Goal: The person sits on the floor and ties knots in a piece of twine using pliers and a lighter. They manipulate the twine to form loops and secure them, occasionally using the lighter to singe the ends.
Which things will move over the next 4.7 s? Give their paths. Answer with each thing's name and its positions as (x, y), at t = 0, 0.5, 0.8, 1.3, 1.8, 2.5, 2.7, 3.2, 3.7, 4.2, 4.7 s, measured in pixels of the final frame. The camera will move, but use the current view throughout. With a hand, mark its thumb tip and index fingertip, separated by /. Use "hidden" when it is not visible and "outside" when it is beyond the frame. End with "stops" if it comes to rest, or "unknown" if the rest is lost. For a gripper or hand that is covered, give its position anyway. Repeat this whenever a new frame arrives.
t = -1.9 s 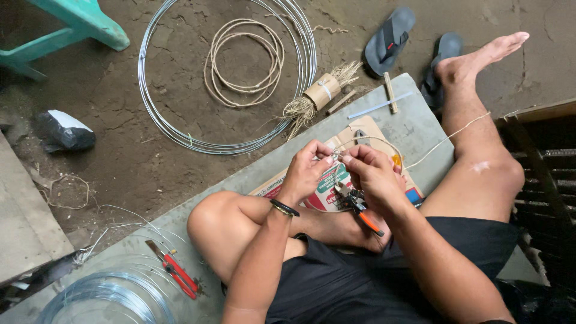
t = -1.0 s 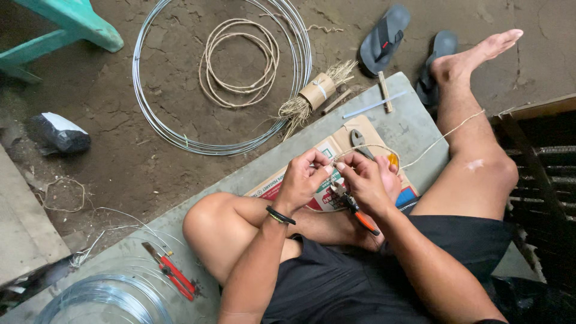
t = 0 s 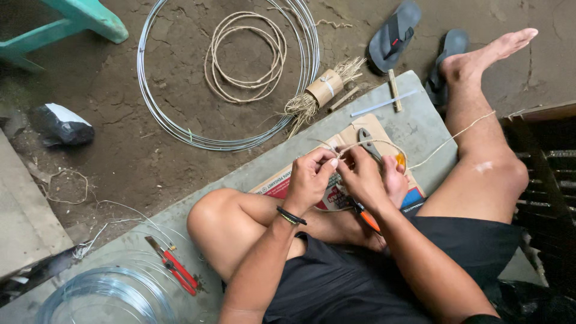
twine-wrapped wire loop: (376, 140) (393, 146) (375, 140) (378, 146) (379, 147) (389, 142) (388, 145) (378, 141) (380, 145) (378, 146) (380, 141)
right hand: (335, 161)/(338, 155) (336, 157)/(335, 145) (353, 166)/(356, 165) (340, 158)/(338, 157) (336, 143)/(329, 142) (344, 169)/(343, 147) (336, 158)/(337, 150) (363, 175)/(372, 170) (329, 143)/(326, 144) (329, 138)/(326, 140) (349, 168)/(354, 157)

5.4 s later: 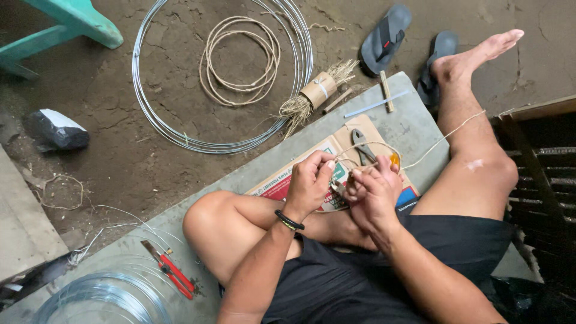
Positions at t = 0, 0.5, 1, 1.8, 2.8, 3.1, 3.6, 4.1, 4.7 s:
twine-wrapped wire loop: (373, 142) (376, 143) (373, 144) (377, 142) (376, 143) (376, 143) (396, 150) (375, 143) (376, 144)
right hand: (356, 170)/(360, 175) (331, 146)/(328, 146) (327, 130)/(320, 134) (344, 171)/(342, 177) (326, 154)/(325, 152) (332, 163)/(332, 161) (330, 147)/(336, 139) (352, 164)/(355, 166) (328, 146)/(325, 148)

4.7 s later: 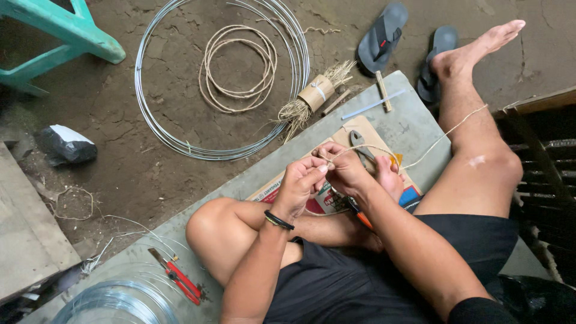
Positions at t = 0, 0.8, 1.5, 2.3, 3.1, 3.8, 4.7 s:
twine-wrapped wire loop: (371, 146) (332, 160) (370, 145) (373, 143) (354, 162) (369, 148) (370, 150)
left hand: (324, 166)/(329, 168) (327, 165)/(332, 159) (326, 164)/(329, 164) (324, 164)/(329, 162) (329, 166)/(334, 160) (327, 164)/(332, 162) (340, 160)/(335, 158)
right hand: (324, 150)/(321, 151) (333, 159)/(341, 152) (345, 168)/(348, 168) (330, 153)/(327, 147) (349, 151)/(351, 146) (343, 164)/(347, 168) (360, 160)/(363, 157)

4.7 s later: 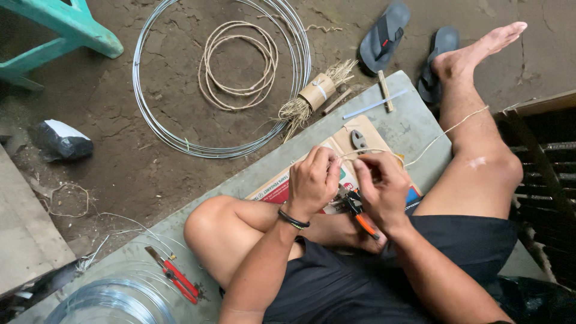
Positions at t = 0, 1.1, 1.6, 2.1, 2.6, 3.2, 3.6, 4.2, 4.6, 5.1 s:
twine-wrapped wire loop: (369, 150) (294, 152) (348, 77) (381, 45) (360, 66) (296, 114) (247, 120) (240, 90) (241, 94) (251, 101)
translucent glue stick: (375, 104) (375, 104) (375, 104) (375, 104) (375, 104) (375, 104) (375, 104) (375, 104) (375, 104) (356, 107)
left hand: (338, 159)/(333, 157) (335, 185)/(339, 175) (336, 182)/(326, 181) (327, 177)/(334, 175) (319, 164)/(325, 166) (314, 165)/(319, 165) (306, 162)/(313, 163) (288, 147)/(290, 151) (297, 148)/(300, 152) (311, 144)/(317, 141)
right hand: (359, 160)/(362, 157) (355, 184)/(346, 186) (343, 194)/(353, 192) (342, 185)/(352, 180) (341, 191)/(342, 180) (338, 195)/(335, 187) (336, 188)/(326, 190) (334, 182)/(334, 170) (392, 140)/(395, 132) (370, 109)/(366, 103)

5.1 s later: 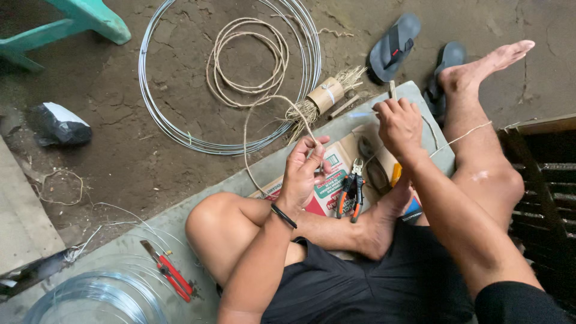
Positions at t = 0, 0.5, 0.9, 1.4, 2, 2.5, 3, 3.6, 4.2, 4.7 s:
twine-wrapped wire loop: (263, 98) (257, 86) (279, 84) (286, 85) (311, 86) (322, 89) (342, 90) stops
translucent glue stick: (367, 113) (318, 140) (332, 156) (338, 159) (354, 177) (362, 182) (375, 186) stops
orange lighter: (396, 174) (399, 168) (401, 165) (432, 159) (371, 176) (373, 182) (376, 184) stops
left hand: (320, 146)/(326, 145) (307, 144)/(311, 144) (305, 151)/(307, 152) (310, 154)/(313, 155) (325, 169)/(326, 174) (337, 174)/(336, 179) (345, 179)/(342, 183) stops
right hand: (379, 116)/(376, 110) (361, 158)/(365, 144) (393, 171)/(401, 159) (437, 161)/(447, 161) (381, 161)/(360, 163) (380, 166)/(365, 178) (376, 170)/(363, 178) stops

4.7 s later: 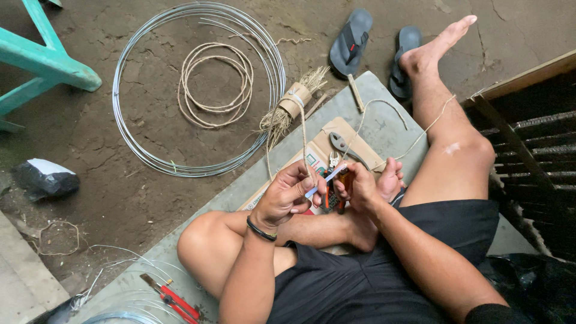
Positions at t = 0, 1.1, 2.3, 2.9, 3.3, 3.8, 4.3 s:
twine-wrapped wire loop: (290, 97) (289, 98) (245, 107) (244, 114) (253, 113) stops
translucent glue stick: (326, 180) (325, 181) (303, 168) (375, 144) (374, 161) (360, 165) (360, 164)
orange lighter: (346, 178) (344, 179) (300, 156) stops
left hand: (310, 178)/(310, 182) (310, 178)/(310, 182) (294, 160)/(297, 160) (297, 158)/(297, 158) (307, 160)/(307, 157) stops
right hand: (349, 164)/(339, 173) (348, 164)/(338, 173) (310, 167)/(303, 156) (359, 145)/(364, 135) (359, 165)/(363, 153) (346, 169)/(350, 157) (347, 166)/(351, 157)

